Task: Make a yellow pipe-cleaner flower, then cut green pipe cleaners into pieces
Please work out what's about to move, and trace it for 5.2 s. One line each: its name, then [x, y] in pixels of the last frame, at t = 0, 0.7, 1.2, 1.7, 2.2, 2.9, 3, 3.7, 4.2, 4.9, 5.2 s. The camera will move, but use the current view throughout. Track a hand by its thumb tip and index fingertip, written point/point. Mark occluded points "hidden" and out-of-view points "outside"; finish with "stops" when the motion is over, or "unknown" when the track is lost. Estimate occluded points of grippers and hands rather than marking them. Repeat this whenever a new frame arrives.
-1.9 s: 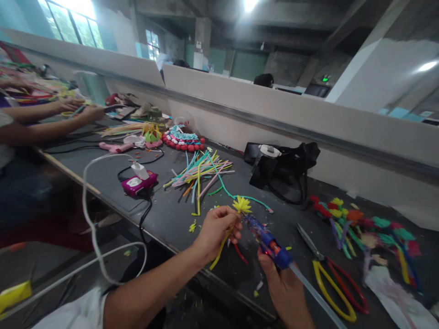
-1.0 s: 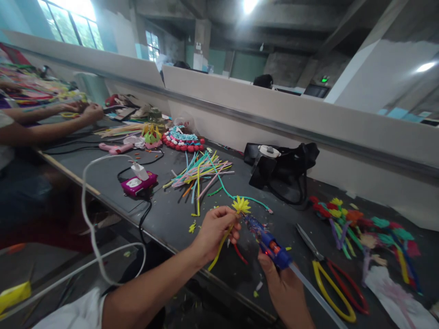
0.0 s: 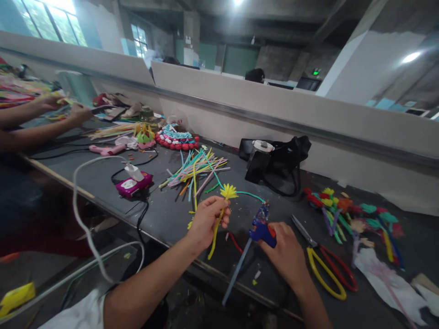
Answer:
yellow pipe-cleaner flower: [228, 194] [233, 197] [241, 204] [244, 205] [245, 206] [246, 207] [246, 207] [248, 210] [246, 209] [227, 202] [221, 199]
blue hot glue gun: [261, 230] [248, 236] stops
small yellow pipe-cleaner petal: [283, 238] [283, 238] [272, 228] [258, 216] [250, 213] hidden hidden hidden hidden hidden hidden
left hand: [231, 203]/[228, 206] [234, 207]/[231, 210] [242, 212]/[236, 216] [244, 215]/[241, 217] [246, 215]/[241, 219] [245, 217]/[242, 221] [244, 218]/[242, 222] [241, 220]/[243, 228] [240, 221]/[240, 228] [225, 209]/[227, 213] [221, 207]/[222, 211]
right hand: [261, 237]/[266, 231] [292, 235]/[289, 232] [290, 226]/[287, 226] [267, 221]/[260, 217] [255, 216]/[254, 215] [253, 217]/[251, 216] [253, 217]/[251, 216] [252, 217]/[253, 216] [251, 217]/[251, 214] [246, 218]/[243, 216] [251, 223]/[253, 218]

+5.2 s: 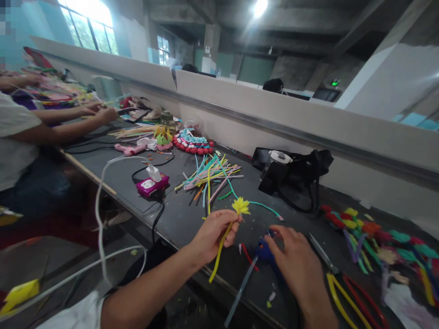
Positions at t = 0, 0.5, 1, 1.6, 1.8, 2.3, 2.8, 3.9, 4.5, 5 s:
yellow pipe-cleaner flower: [240, 208] [245, 207] [248, 207] [252, 211] [252, 211] [252, 210] [252, 211] [209, 185] [209, 184] [205, 183]
blue hot glue gun: [265, 250] [267, 252] [312, 257] [284, 253] [283, 253] [282, 252] [280, 254] [298, 261] [306, 272] [306, 272]
left hand: [240, 217]/[241, 221] [245, 216]/[247, 220] [250, 215]/[251, 220] [252, 219]/[250, 223] [253, 220]/[251, 224] [254, 219]/[250, 224] [254, 220]/[249, 224] [213, 191]/[211, 196] [212, 195]/[209, 197] [210, 193]/[208, 198]
right hand: [269, 237]/[270, 232] [271, 258]/[270, 250] [318, 262]/[296, 244] [273, 267]/[268, 256] [272, 264]/[267, 258] [272, 263]/[268, 262] [267, 263]/[266, 262] [293, 268]/[305, 275] [254, 248]/[250, 248] [204, 232]/[207, 226]

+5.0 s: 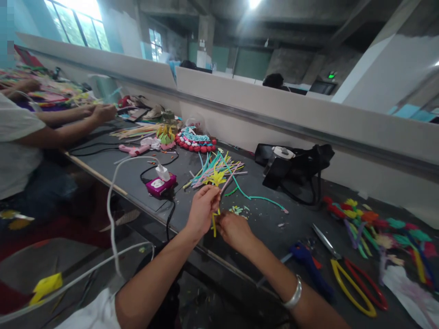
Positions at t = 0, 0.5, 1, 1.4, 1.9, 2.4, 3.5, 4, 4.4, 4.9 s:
yellow pipe-cleaner flower: [217, 180] [234, 189] [262, 203] [270, 205] [260, 200] [270, 206] [283, 218] [282, 218] [278, 220] [310, 313]
small yellow pipe-cleaner petal: hidden hidden [272, 222] [283, 226] [284, 222] [301, 222] hidden hidden hidden hidden
left hand: [222, 189]/[220, 194] [239, 198]/[233, 204] [268, 216]/[261, 217] [279, 227]/[272, 220] [277, 220]/[268, 215] [274, 214]/[279, 221] [283, 227]/[281, 240] [282, 230]/[283, 241] [284, 230]/[286, 238] outside
right hand: [215, 227]/[217, 221] [239, 225]/[232, 224] [268, 224]/[267, 216] [278, 229]/[274, 223] [281, 227]/[277, 224] [300, 227]/[294, 228] [290, 229]/[289, 227] [289, 228]/[289, 228] [306, 241]/[308, 240] outside

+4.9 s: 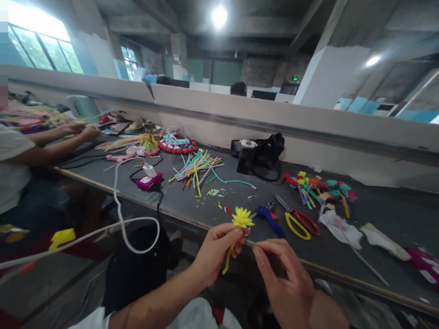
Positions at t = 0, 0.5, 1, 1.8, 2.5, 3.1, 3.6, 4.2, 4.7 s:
yellow pipe-cleaner flower: [241, 219] [246, 251] [226, 243] [223, 241] [256, 297] [312, 275] [299, 273] [280, 272] [316, 265]
left hand: [244, 230]/[249, 234] [249, 275]/[254, 267] [234, 262]/[237, 258] [230, 260]/[231, 256] [262, 325]/[257, 320] [221, 284]/[207, 304] [247, 304]/[240, 246] [276, 304]/[265, 311] [206, 259]/[205, 271]
right hand: [259, 251]/[258, 250] [244, 286]/[241, 280] [235, 319]/[230, 314] [235, 313]/[227, 306] [252, 314]/[249, 306] [302, 309]/[294, 296] unknown

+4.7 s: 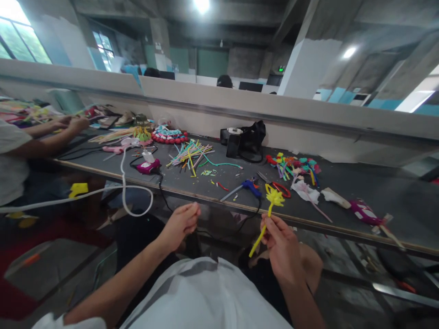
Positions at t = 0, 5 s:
yellow pipe-cleaner flower: [274, 200] [308, 190]
right hand: [267, 221]/[263, 217] [298, 192]/[306, 186]

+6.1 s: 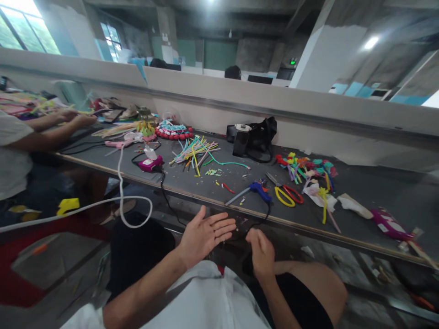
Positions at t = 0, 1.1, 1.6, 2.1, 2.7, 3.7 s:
left hand: [206, 206]/[229, 215] [218, 199]/[215, 185] [234, 184]/[233, 176] [217, 181]/[215, 173] [202, 175]/[201, 171] [203, 168]/[205, 164]
right hand: [252, 232]/[247, 240] [244, 247]/[239, 245] [239, 246]/[235, 245] unknown

